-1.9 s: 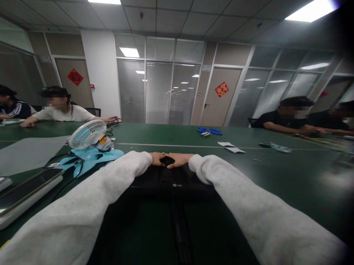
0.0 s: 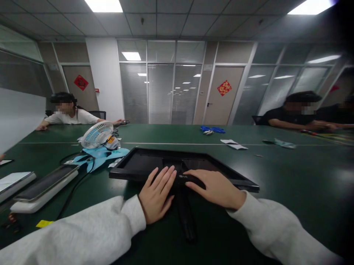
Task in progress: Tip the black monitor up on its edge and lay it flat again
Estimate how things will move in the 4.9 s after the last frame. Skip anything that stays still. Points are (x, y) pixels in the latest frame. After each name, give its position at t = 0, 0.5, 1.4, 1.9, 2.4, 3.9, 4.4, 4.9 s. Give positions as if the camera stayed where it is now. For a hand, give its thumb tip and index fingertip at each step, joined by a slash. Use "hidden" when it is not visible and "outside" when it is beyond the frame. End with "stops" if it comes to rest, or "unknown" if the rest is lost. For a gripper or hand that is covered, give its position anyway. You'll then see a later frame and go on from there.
black LG monitor: (178, 166) (190, 167) (289, 176) (293, 177) (291, 176) (295, 177) (277, 171) (225, 157)
left hand: (171, 194)/(177, 172) (172, 203)/(181, 180) (171, 208)/(173, 191) (171, 207)/(173, 190) (170, 208)/(172, 191) (171, 208)/(174, 191) (173, 207)/(175, 191) (175, 207)/(178, 188)
right hand: (188, 184)/(184, 174) (196, 181)/(194, 174) (260, 162)/(267, 165) (264, 164)/(271, 170) (266, 163)/(278, 172) (254, 167)/(263, 165) (237, 168)/(242, 161) (212, 171)/(210, 163)

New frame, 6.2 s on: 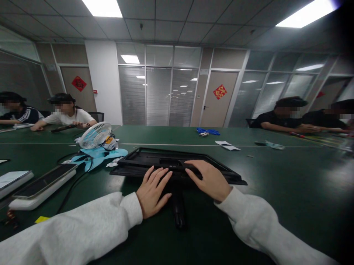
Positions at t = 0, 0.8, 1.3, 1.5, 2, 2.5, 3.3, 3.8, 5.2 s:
left hand: (167, 193)/(172, 173) (167, 188)/(169, 167) (166, 188)/(169, 167) (165, 188)/(169, 167) (166, 188)/(170, 167) (164, 186)/(169, 168) (166, 188)/(172, 170) stops
right hand: (188, 171)/(186, 165) (188, 171)/(194, 169) (189, 171)/(196, 170) (189, 171)/(194, 168) (190, 170)/(192, 165) (190, 167)/(192, 163) (193, 168)/(194, 166) (192, 171)/(195, 166) (192, 167)/(194, 163)

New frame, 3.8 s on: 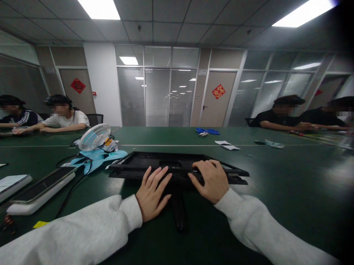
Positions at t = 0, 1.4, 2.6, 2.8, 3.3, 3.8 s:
right hand: (191, 174)/(193, 169) (191, 170)/(192, 165) (192, 171)/(191, 167) (192, 172)/(191, 168) (189, 178)/(191, 174) (188, 180)/(186, 173)

